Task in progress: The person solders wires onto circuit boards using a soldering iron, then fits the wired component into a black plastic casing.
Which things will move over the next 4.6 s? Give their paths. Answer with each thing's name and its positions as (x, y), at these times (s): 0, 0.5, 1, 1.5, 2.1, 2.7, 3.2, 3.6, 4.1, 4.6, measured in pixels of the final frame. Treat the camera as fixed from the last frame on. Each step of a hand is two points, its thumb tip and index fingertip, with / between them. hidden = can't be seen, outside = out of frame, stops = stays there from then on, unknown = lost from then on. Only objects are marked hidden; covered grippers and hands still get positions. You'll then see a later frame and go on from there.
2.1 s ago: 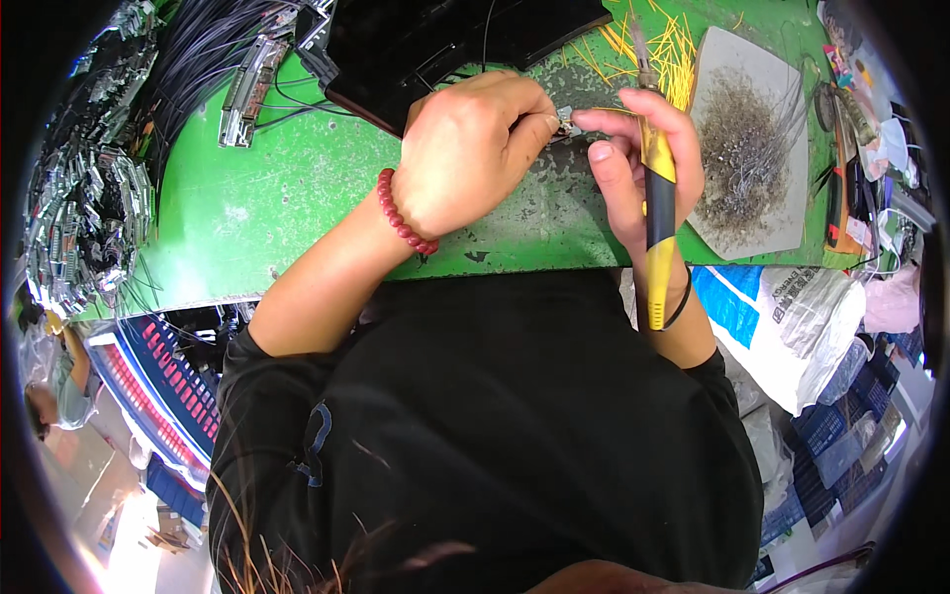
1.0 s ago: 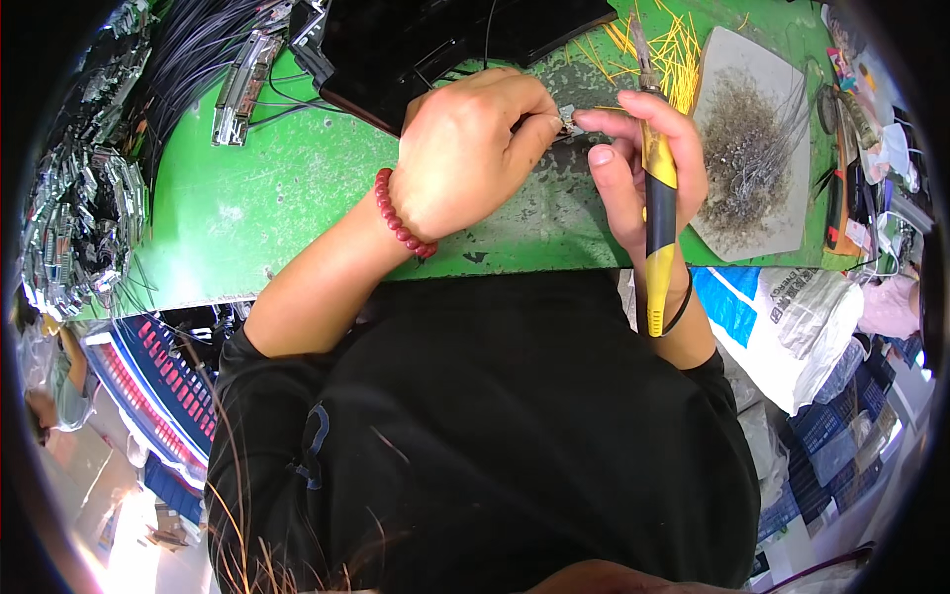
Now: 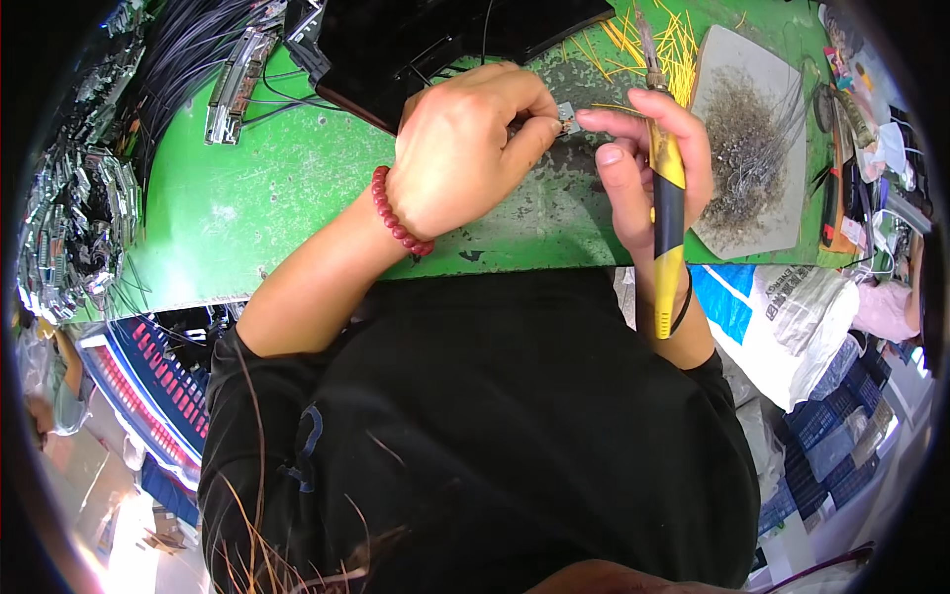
yellow and black soldering iron: (668, 171) (661, 183) (643, 132) (612, 142) (611, 147) (610, 146) (768, 216) (789, 279) stops
left hand: (547, 122)/(535, 118) (544, 116)/(536, 114) (545, 120)/(536, 116) (549, 122)/(536, 118) (555, 107)/(553, 111) (545, 108)/(544, 106) (556, 108)/(549, 108) (549, 105)/(541, 108) (542, 106)/(530, 107) (540, 108)/(528, 109)
right hand: (594, 147)/(631, 93) (593, 159)/(629, 110) (570, 116)/(600, 69) (579, 135)/(573, 91) (572, 133)/(584, 82) (570, 135)/(582, 80) (761, 205)/(752, 136) (791, 261)/(791, 232) (776, 256)/(775, 249) (778, 252)/(776, 246)

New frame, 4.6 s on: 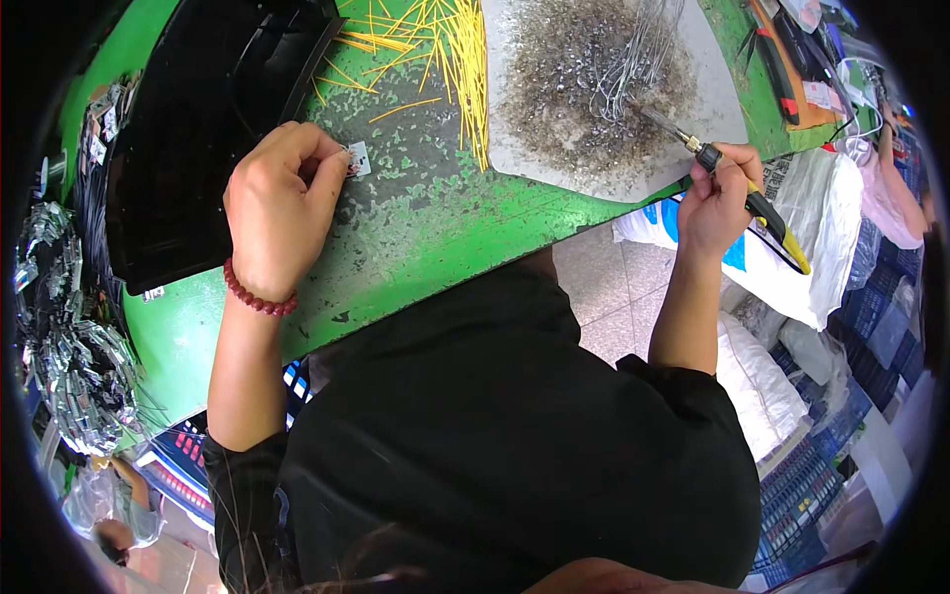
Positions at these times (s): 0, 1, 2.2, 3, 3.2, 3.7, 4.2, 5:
yellow and black soldering iron: (742, 190) (655, 197) (520, 180) (535, 181) (535, 182) (524, 184) (536, 188) (517, 199)
left hand: (337, 156)/(325, 166) (343, 149)/(335, 155) stops
right hand: (722, 157)/(716, 151) (630, 172)/(625, 147) (463, 173)/(480, 141) (477, 177)/(495, 140) (477, 178)/(495, 141) (468, 179)/(481, 149) (486, 171)/(494, 145) (460, 188)/(466, 158)

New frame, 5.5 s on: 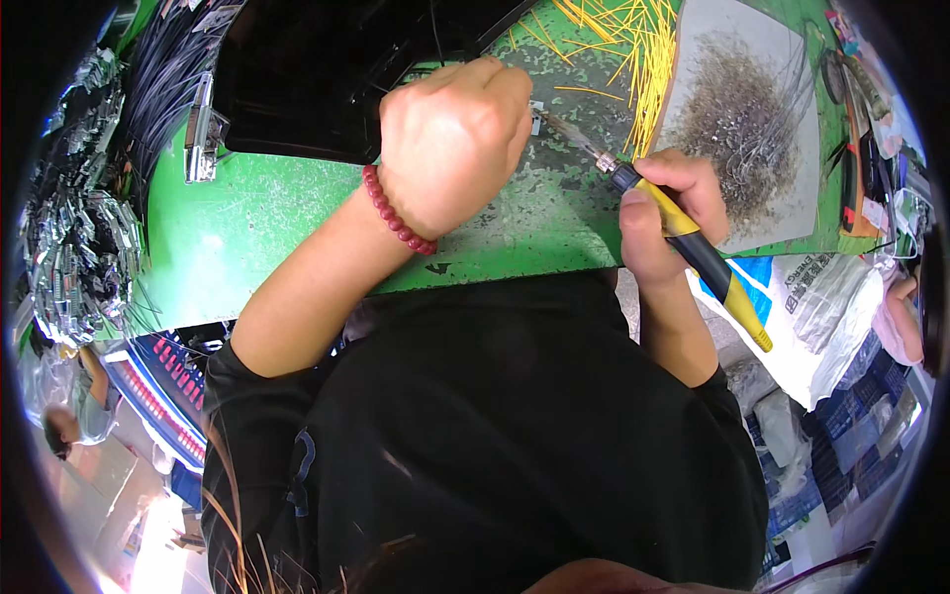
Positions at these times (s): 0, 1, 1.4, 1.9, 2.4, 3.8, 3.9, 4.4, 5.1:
yellow and black soldering iron: (672, 220) (678, 218) (656, 208) (679, 219) (757, 296) (719, 266) (690, 235) (669, 230) (677, 230)
right hand: (622, 190)/(640, 169) (627, 187)/(648, 163) (601, 183)/(635, 125) (633, 197)/(643, 128) (739, 252)/(757, 240) (691, 221)/(708, 213) (641, 197)/(662, 185) (609, 198)/(637, 181) (625, 192)/(648, 180)

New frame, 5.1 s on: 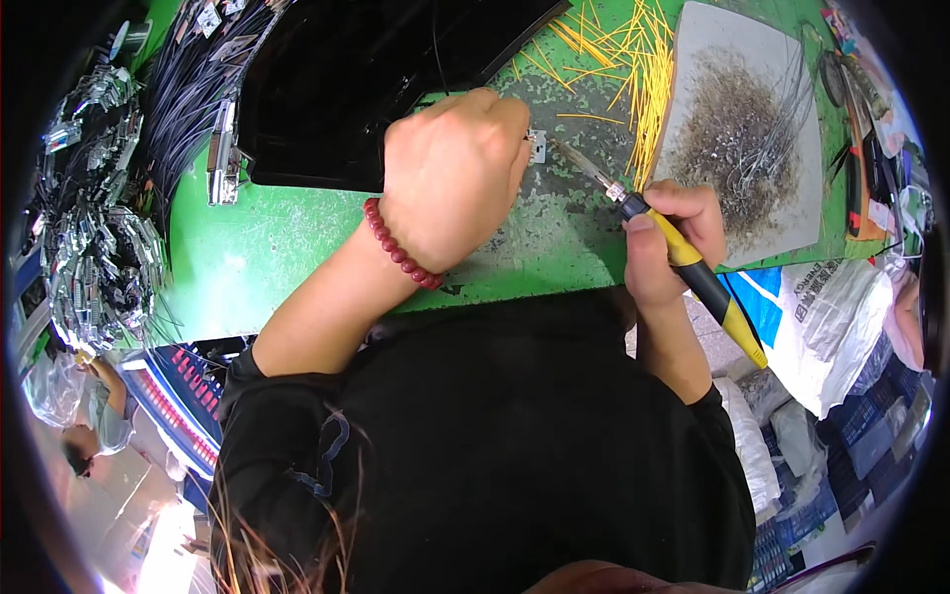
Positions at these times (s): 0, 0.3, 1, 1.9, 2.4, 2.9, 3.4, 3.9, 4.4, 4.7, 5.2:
yellow and black soldering iron: (677, 249) (677, 246) (597, 218) (644, 217) (668, 256) (655, 255) (666, 264) (663, 247) (602, 198) (629, 155) (618, 203)
small wired circuit board: (536, 146) (534, 150) (539, 144) (540, 147) (540, 147) (540, 144) (539, 148) (541, 147) (548, 150) (562, 130) (548, 135)
chrome component with black wires: (224, 154) (224, 154) (224, 154) (224, 154) (224, 154) (224, 154) (224, 154) (224, 154) (224, 154) (224, 154) (232, 186)
left hand: (516, 140)/(508, 138) (510, 137)/(502, 138) (520, 137)/(512, 137) (521, 138)/(514, 139) (521, 140)/(514, 141) (519, 141)/(513, 147) (516, 144)/(509, 147) (517, 139)/(509, 144) (518, 140)/(514, 135) (533, 158)/(532, 133) (509, 146)/(520, 131)
right hand: (627, 215)/(649, 202) (628, 209)/(649, 192) (558, 181)/(552, 161) (595, 182)/(605, 151) (623, 223)/(633, 189) (606, 227)/(627, 204) (621, 236)/(643, 211) (616, 213)/(636, 171) (555, 168)/(569, 138) (581, 133)/(592, 104) (580, 154)/(587, 135)

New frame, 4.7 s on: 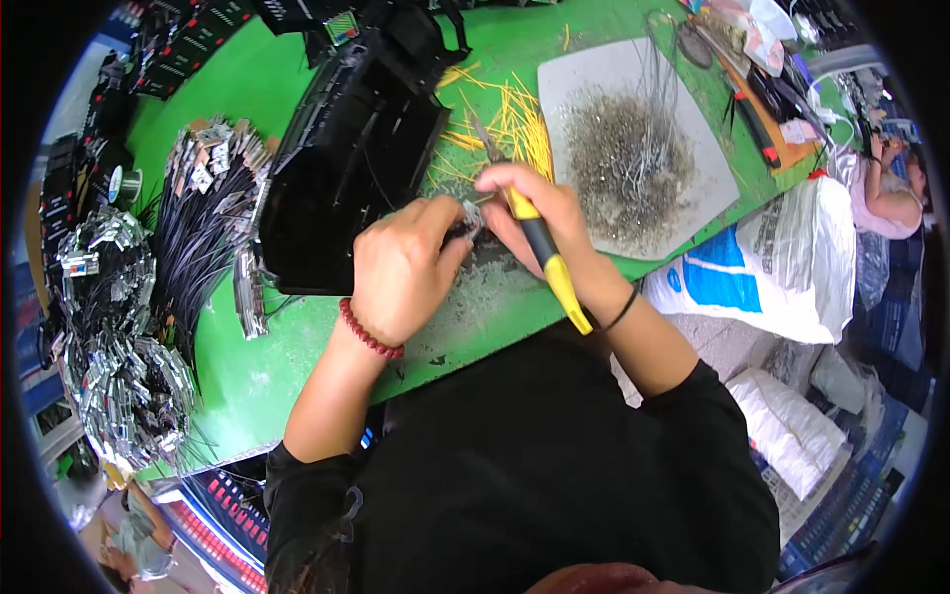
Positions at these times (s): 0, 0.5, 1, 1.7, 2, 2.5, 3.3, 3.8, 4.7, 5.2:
yellow and black soldering iron: (525, 212) (529, 251) (520, 255) (555, 255) (565, 232) (562, 238) (617, 247) (602, 265) (594, 274) (591, 273)
chrome component with black wires: (249, 294) (248, 316) (268, 338) stops
left hand: (460, 244)/(451, 226) (442, 242)/(444, 227) (401, 241)/(425, 201) (459, 255)/(467, 235) (473, 252)/(468, 244) (471, 257)/(468, 252) (459, 221)/(453, 219) stops
right hand: (487, 212)/(483, 188) (489, 227)/(486, 212) (490, 238)/(478, 226) (496, 248)/(501, 206) (500, 246)/(514, 192) (500, 257)/(506, 206) (603, 237)/(567, 196) (560, 256)/(572, 237) (551, 269)/(567, 244) (548, 267)/(560, 245)

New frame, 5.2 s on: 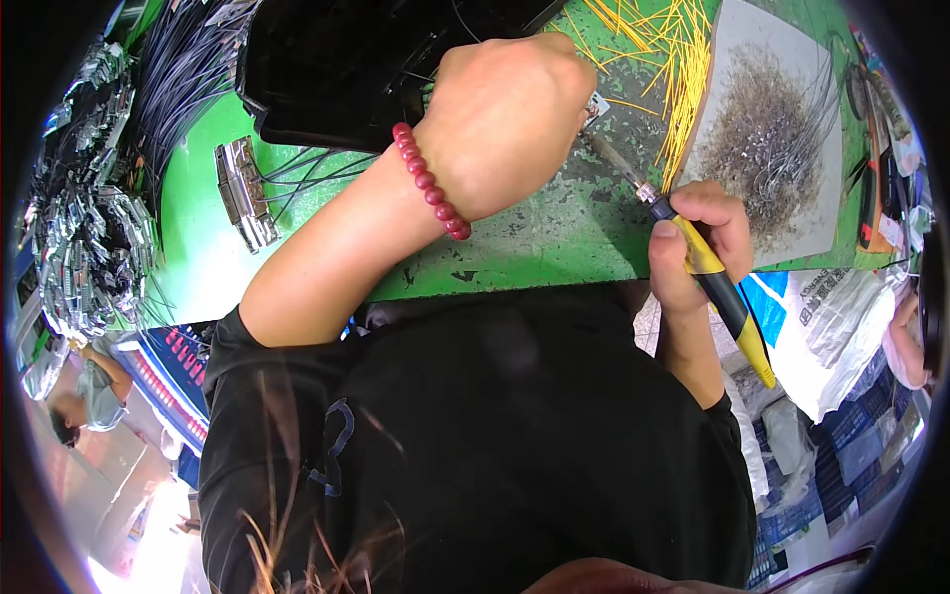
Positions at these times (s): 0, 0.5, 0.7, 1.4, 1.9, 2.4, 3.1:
yellow and black soldering iron: (699, 257) (714, 270) (713, 270) (694, 248) (801, 228) (844, 252) (591, 231)
small wired circuit board: (594, 108) (593, 108) (594, 108) (638, 175) (690, 132) (816, 158) hidden
black plastic casing: (371, 53) (371, 53) (371, 53) (371, 53) outside outside outside
chrome component with black wires: (245, 193) (245, 193) (245, 193) (245, 193) (237, 210) hidden outside
left hand: (564, 100)/(553, 97) (564, 100)/(554, 96) (566, 99)/(556, 94) (523, 176)/(564, 100) (452, 146)/(488, 111) unknown
right hand: (653, 220)/(678, 203) (681, 235)/(707, 219) (682, 232)/(707, 214) (601, 166)/(652, 151) (707, 121)/(816, 103) (816, 167)/(877, 192) (563, 200)/(528, 160)

